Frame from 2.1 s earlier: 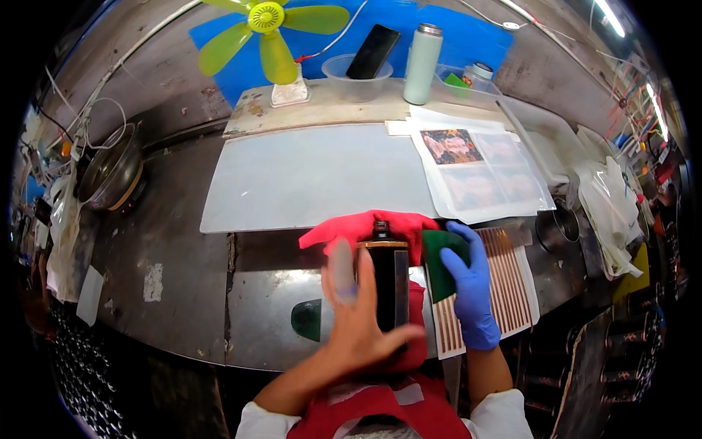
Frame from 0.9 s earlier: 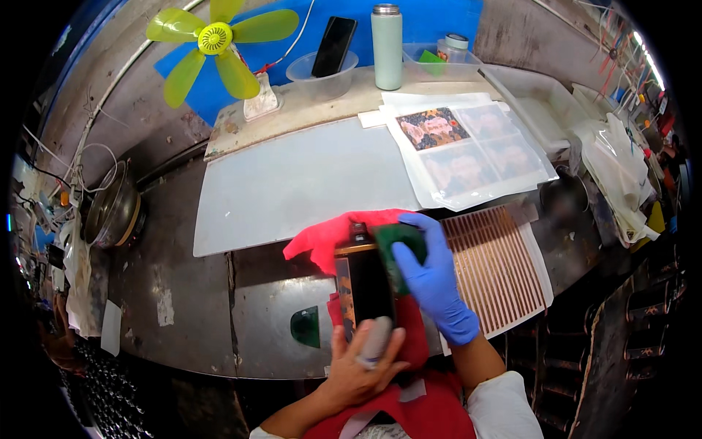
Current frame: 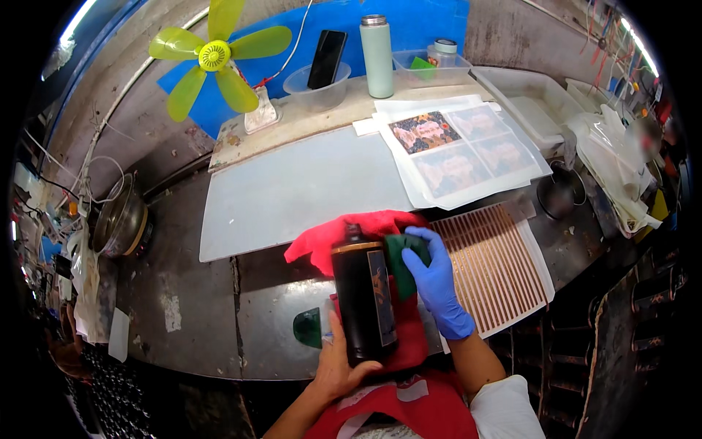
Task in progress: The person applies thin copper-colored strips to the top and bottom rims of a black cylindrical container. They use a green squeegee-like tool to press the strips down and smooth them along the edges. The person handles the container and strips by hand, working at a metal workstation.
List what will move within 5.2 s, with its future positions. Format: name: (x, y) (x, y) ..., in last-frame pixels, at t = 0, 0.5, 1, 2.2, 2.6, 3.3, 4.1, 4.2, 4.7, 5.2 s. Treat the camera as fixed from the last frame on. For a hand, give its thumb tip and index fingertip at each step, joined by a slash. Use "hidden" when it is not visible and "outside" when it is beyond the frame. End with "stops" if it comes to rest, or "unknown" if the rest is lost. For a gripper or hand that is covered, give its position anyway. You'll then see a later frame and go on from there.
green squeegee: (405, 261) (485, 310) (539, 326) (513, 345) (512, 344) (511, 342) (508, 339) (507, 338) (486, 347) (492, 366)
thin copper strip: hidden hidden hidden (426, 341) (428, 340) (428, 340) (427, 339) (426, 339) (414, 344) (411, 351)
left hand: (383, 362)/(332, 309) (374, 359)/(333, 306) (379, 359)/(335, 306) (362, 358)/(355, 360) (364, 353)/(357, 356) (362, 352)/(354, 351) (367, 352)/(350, 339) (361, 350)/(347, 336) (388, 357)/(351, 306) (383, 363)/(367, 307)
right hand: (402, 251)/(408, 231) (500, 290)/(496, 285) (549, 302)/(548, 302) (498, 312)/(500, 316) (497, 312)/(498, 315) (497, 311)/(498, 314) (494, 311)/(495, 313) (493, 310)/(493, 313) (471, 321)/(472, 322) (474, 338)/(477, 335)

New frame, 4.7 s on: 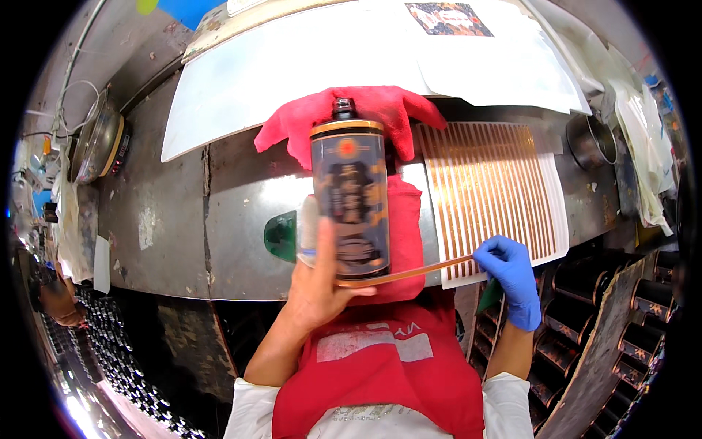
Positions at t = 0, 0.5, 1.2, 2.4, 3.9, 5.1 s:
green squeegee: (490, 293) (500, 326) (496, 309) (432, 314) (417, 328) (427, 312)
thin copper strip: (408, 273) (404, 286) (395, 279) (367, 282) (364, 285) (386, 276)
left hand: (374, 286)/(331, 214) (366, 296)/(353, 218) (362, 288)/(361, 221) (359, 286)/(302, 212) (349, 277)/(332, 209) (391, 301)/(361, 215)
right hand: (478, 256)/(479, 258) (484, 283)/(488, 279) (483, 266)/(487, 267) (413, 274)/(416, 272) (392, 290)/(396, 287) (409, 269)/(417, 267)

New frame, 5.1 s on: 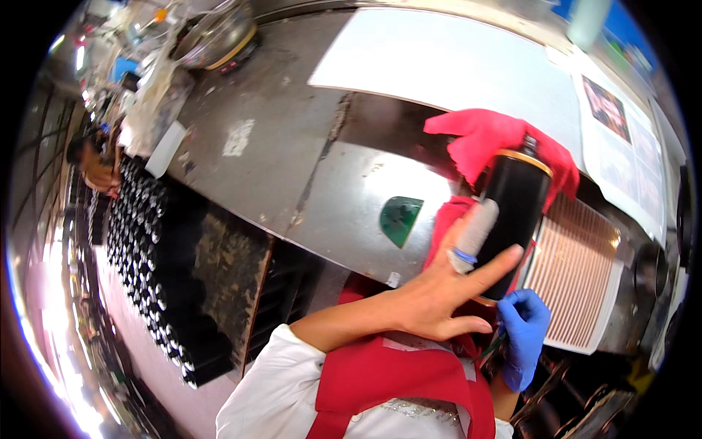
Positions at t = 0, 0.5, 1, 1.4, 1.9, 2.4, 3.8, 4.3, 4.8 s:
black bottle with label and copper trim: (508, 219) (510, 214) (496, 224) (497, 224) (501, 223) (503, 224) (504, 227) (486, 219) (485, 217)
green squeegee: (493, 347) (495, 346) (498, 343) (490, 348) (487, 345) (488, 345) (510, 329) (490, 320) (492, 317)
thin copper strip: (486, 302) (476, 300) (465, 298) (474, 299) (476, 298) (476, 297) (477, 298) (456, 290) (456, 288)
left hand: (485, 325)/(515, 245) (486, 291)/(522, 257) (457, 302)/(481, 232) (456, 292)/(478, 228) (470, 292)/(481, 221) (471, 294)/(483, 222) (471, 302)/(501, 228) (450, 285)/(457, 213) (450, 289)/(461, 214)
right hand: (497, 303)/(503, 305) (503, 303)/(511, 302) (502, 302)/(506, 298) (494, 305)/(497, 301) (490, 300)/(491, 299) (491, 300)/(490, 299) (516, 321)/(532, 308) (496, 313)/(511, 297) (500, 308)/(511, 292)

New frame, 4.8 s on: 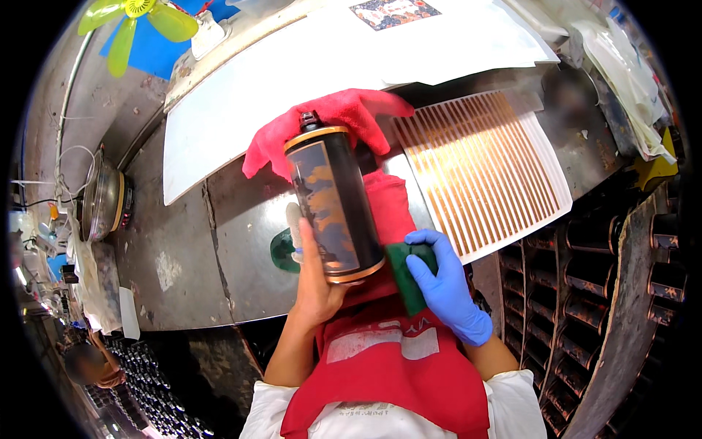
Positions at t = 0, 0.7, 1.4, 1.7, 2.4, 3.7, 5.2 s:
black bottle with label and copper trim: (335, 203) (334, 203) (333, 204) (338, 202) (343, 203) (348, 198) (355, 196)
green squeegee: (410, 273) (414, 273) (398, 282) (412, 279) (429, 242) (343, 231) (346, 115)
thin copper strip: (356, 274) (358, 275) (355, 278) (356, 275) (360, 276) (364, 276) (384, 259)
left hand: (359, 277)/(307, 219) (352, 274)/(298, 231) (362, 267)/(301, 212) (350, 271)/(310, 222) (357, 266)/(309, 215) (374, 270)/(326, 223) (375, 268)/(314, 212)
right hand: (410, 261)/(412, 240) (411, 265)/(414, 242) (398, 271)/(400, 249) (413, 270)/(415, 247) (425, 243)/(433, 206) (351, 238)/(335, 222) (318, 109)/(327, 105)

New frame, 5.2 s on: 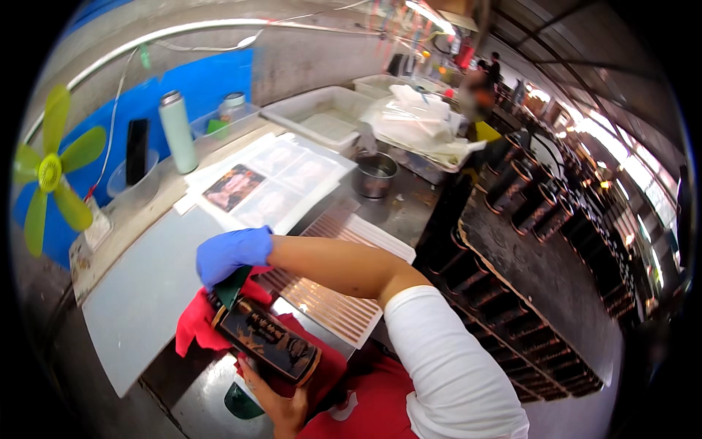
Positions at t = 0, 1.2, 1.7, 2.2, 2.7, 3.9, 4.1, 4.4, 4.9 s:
black bottle with label and copper trim: (264, 338) (572, 257) hidden hidden hidden hidden hidden hidden hidden
green squeegee: (230, 285) (582, 251) (574, 248) (390, 216) (309, 331) (283, 217) (310, 237) (278, 185) (268, 170)
thin copper strip: (309, 368) (558, 272) hidden hidden hidden hidden hidden hidden hidden
left hand: (308, 378)/(243, 361) (332, 333)/(325, 308) (373, 316)/(360, 291) outside unknown
right hand: (211, 287)/(214, 281) (589, 232)/(591, 238) (579, 218)/(580, 217) (349, 208)/(345, 203) (274, 349)/(267, 344) (257, 200)/(257, 195) (273, 217)/(271, 207) (251, 186)/(250, 158) (244, 167)/(247, 161)

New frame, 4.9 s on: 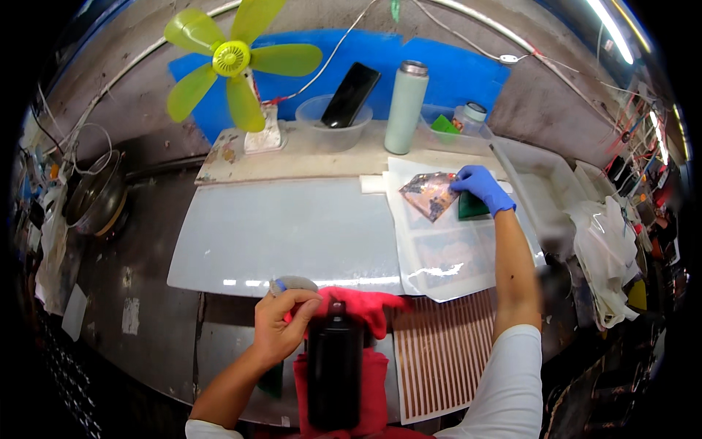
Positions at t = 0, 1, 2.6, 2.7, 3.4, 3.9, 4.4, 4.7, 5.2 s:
green squeegee: (473, 206) hidden (384, 376) (384, 380) (387, 396) (389, 406) (379, 380) stops
ornate printed decal label: (430, 194) outside (338, 370) (336, 376) (341, 371) (338, 374) stops
left hand: (315, 304)/(315, 299) (283, 427)/(315, 377) (316, 332)/(314, 333) (315, 333)/(314, 334) (316, 399)/(311, 401) (304, 375)/(307, 365) (315, 337)/(311, 336) stops
right hand: (454, 186)/(459, 182) outside/(365, 435) (371, 334)/(372, 334) (372, 334)/(373, 333) (366, 404)/(369, 403) (374, 367)/(376, 357) (372, 335)/(373, 335) stops

